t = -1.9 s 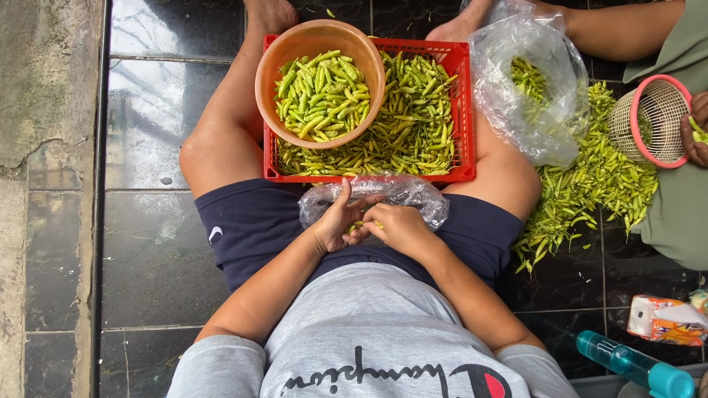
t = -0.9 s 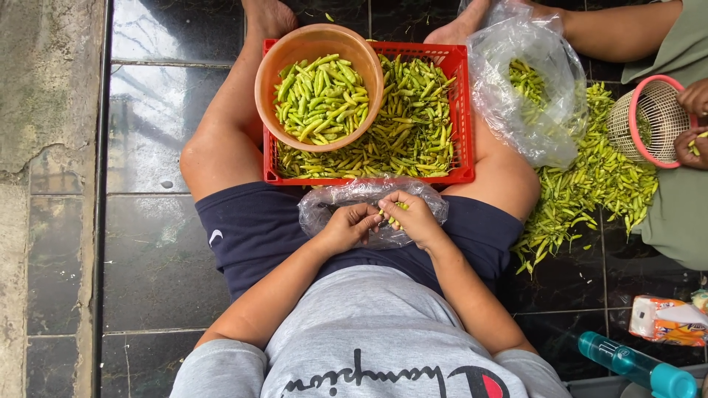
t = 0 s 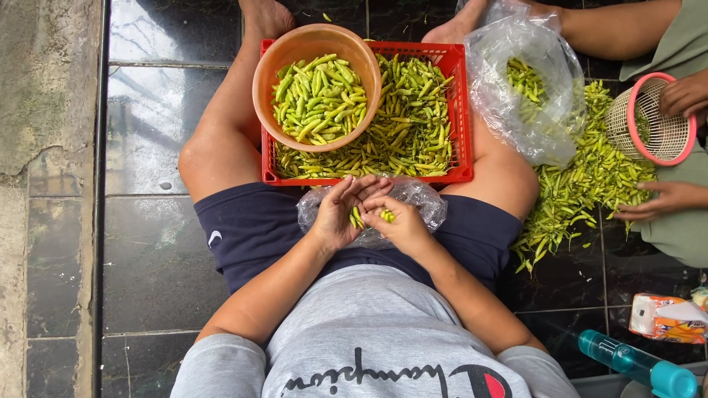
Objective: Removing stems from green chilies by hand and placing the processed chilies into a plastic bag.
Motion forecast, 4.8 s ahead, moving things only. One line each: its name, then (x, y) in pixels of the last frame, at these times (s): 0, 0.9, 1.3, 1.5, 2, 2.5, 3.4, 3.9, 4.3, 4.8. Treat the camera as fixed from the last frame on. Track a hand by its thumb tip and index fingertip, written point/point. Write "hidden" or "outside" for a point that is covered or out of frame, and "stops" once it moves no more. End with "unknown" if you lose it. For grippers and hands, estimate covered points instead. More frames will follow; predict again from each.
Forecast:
handful of small green chilies: (374, 217) (376, 219) (388, 217) (389, 217) (396, 217) (397, 229) (397, 211) (397, 216) (399, 209) hidden
left hand: (346, 173)/(372, 175) (339, 175)/(362, 174) (349, 181)/(368, 186) (375, 201)/(373, 203) (373, 207)/(371, 215) (348, 185)/(353, 192) (375, 209)/(374, 207) (374, 214)/(369, 218) (367, 218)/(364, 221) (365, 213)/(362, 217)
right hand: (366, 221)/(367, 207) (367, 223)/(367, 218) (372, 214)/(374, 208) (380, 212)/(384, 207) (380, 219)/(381, 212) (384, 219)/(385, 214) (379, 212)/(379, 212) (377, 225)/(378, 221) (384, 182)/(385, 192) (363, 9)/(358, 54)

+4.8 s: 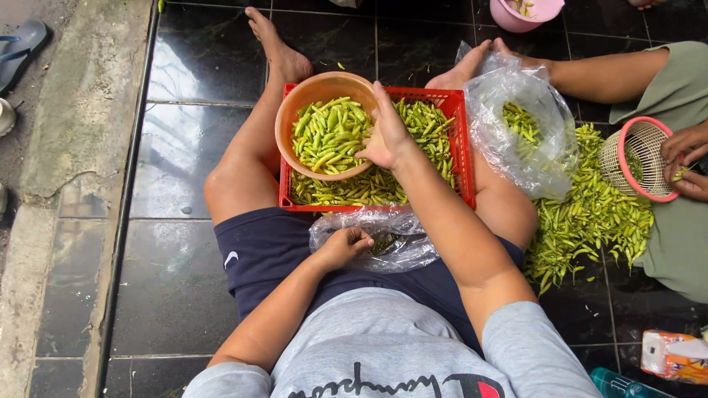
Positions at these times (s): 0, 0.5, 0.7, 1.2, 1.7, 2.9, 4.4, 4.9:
handful of green chilies: hidden hidden hidden hidden (420, 174) (359, 246) (364, 226) (365, 226)
left hand: (372, 245)/(369, 249) (372, 248)/(370, 247) (375, 248)/(372, 247) (375, 250)/(372, 249) (372, 212)/(368, 230) (365, 222)/(376, 231) (371, 214)/(379, 210) (380, 220)/(379, 218)
right hand: (377, 69)/(370, 104) (419, 151)/(411, 139) (405, 181)/(397, 151) (406, 187)/(402, 174) (417, 182)/(418, 165) (376, 249)/(358, 235) (388, 210)/(403, 188) (376, 217)/(378, 211)

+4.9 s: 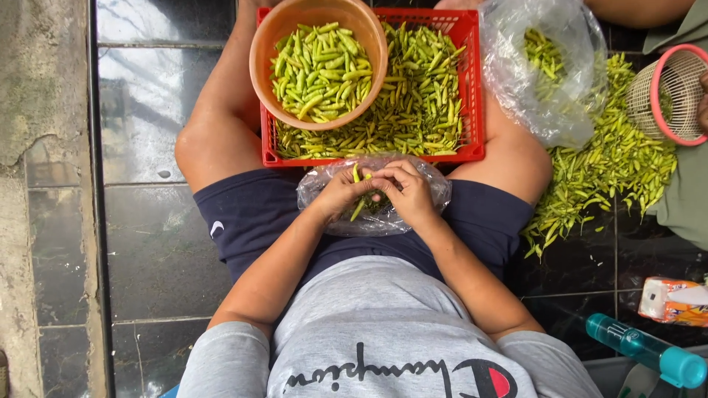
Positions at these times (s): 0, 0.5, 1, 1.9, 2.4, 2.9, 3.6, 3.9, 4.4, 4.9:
handful of green chilies: (361, 190) (357, 191) (358, 190) (367, 187) (365, 185) (383, 197) (384, 193) (380, 199) stops
left hand: (378, 184)/(377, 180) (374, 174)/(372, 177) (374, 178)/(370, 184) (382, 193)/(381, 189) (385, 194)/(387, 189) (384, 207)/(377, 208) (377, 185)/(381, 194) (378, 189)/(379, 199) (373, 177)/(379, 206) (376, 176)/(385, 203)
right hand: (373, 181)/(375, 174) (385, 180)/(382, 174) (389, 181)/(393, 178) (391, 188)/(392, 182) (455, 157)/(439, 167) (380, 198)/(381, 193) (398, 185)/(395, 177) (402, 185)/(396, 177) (388, 198)/(386, 192) (389, 195)/(389, 191)

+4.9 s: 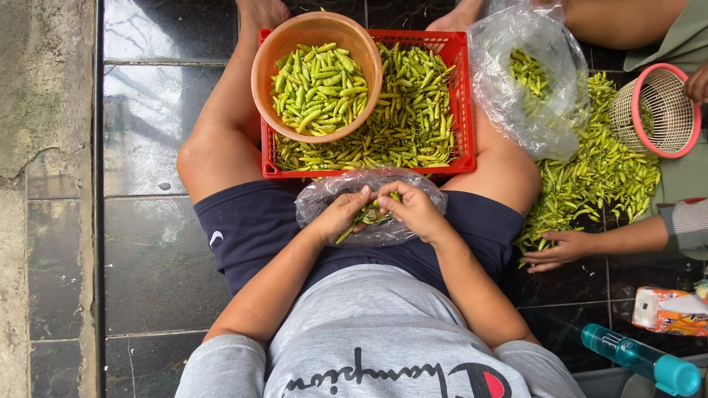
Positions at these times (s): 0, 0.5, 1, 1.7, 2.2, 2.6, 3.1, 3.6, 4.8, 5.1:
left hand: (370, 182)/(379, 209) (376, 199)/(378, 200) (377, 204)/(376, 200) (377, 201)/(377, 201) (372, 195)/(374, 199) (369, 184)/(373, 203) (367, 177)/(372, 196) (372, 194)/(373, 201) (379, 201)/(380, 200) (375, 199)/(375, 205)
right hand: (383, 202)/(382, 198) (383, 203)/(387, 194) (381, 202)/(380, 193) (401, 191)/(396, 186) (372, 208)/(375, 201) (405, 185)/(403, 184) (374, 213)/(376, 205) (393, 192)/(395, 197) (385, 215)/(388, 204) (378, 217)/(384, 202)

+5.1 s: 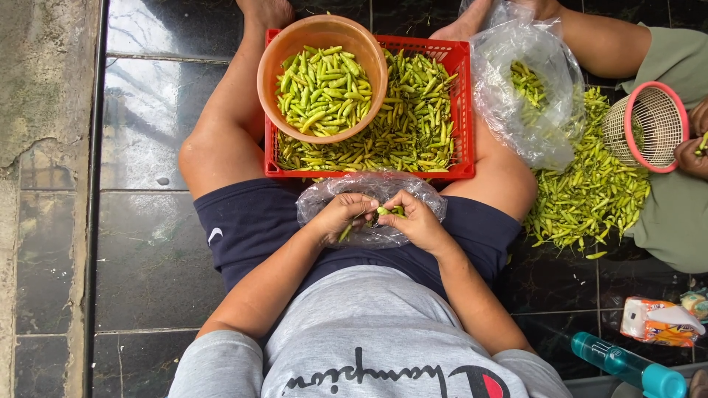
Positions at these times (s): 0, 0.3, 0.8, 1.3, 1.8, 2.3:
left hand: (375, 203)/(374, 209) (371, 193)/(374, 204) (376, 194)/(378, 211) (375, 192)/(383, 209) stops
right hand: (378, 221)/(383, 206) (395, 205)/(393, 192) (373, 217)/(375, 214) (374, 218)/(376, 210) (394, 208)/(396, 199) (404, 192)/(399, 193)

